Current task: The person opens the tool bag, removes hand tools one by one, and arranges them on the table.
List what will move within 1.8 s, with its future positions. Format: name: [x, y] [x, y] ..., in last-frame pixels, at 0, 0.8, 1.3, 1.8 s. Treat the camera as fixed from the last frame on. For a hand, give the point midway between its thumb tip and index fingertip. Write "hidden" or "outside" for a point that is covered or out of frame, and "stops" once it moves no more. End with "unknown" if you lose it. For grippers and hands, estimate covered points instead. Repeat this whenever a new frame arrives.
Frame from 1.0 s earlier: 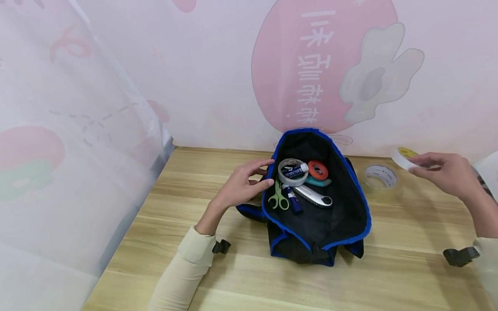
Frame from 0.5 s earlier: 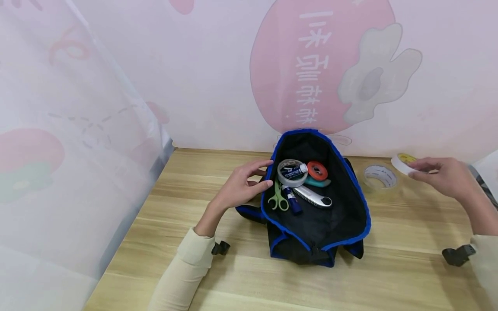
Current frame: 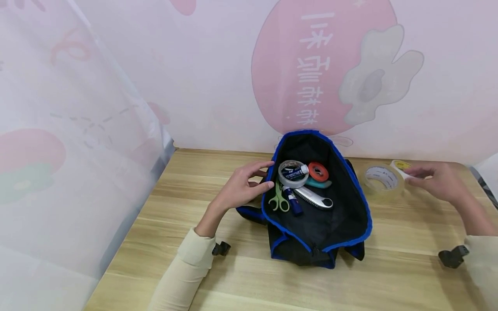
right hand: [393, 175] [389, 171] [373, 164] [351, 159]

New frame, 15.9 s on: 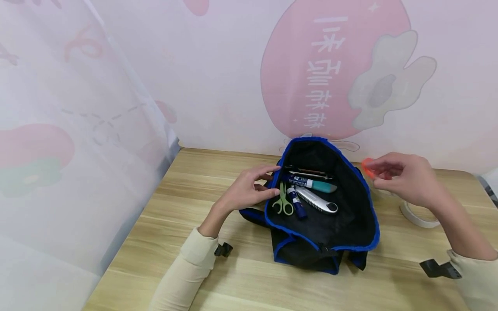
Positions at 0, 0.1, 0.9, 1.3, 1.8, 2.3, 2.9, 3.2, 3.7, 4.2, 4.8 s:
small red tape roll: [371, 168] [379, 168] [426, 174] [435, 181] [447, 189] [442, 199] stops
right hand: [359, 174] [365, 175] [408, 180] [419, 183] [429, 191] [425, 190] [397, 183] [382, 178] [358, 172] [333, 166] [307, 165]

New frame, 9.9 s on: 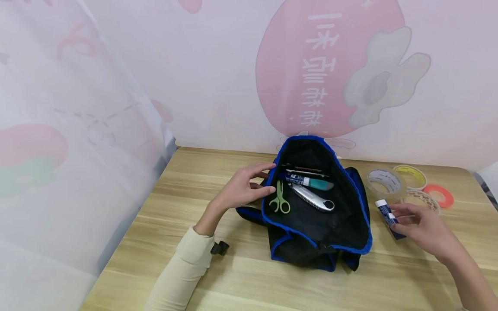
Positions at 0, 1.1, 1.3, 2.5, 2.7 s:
right hand: [377, 215] [380, 215] [377, 205] [314, 168] [304, 168]

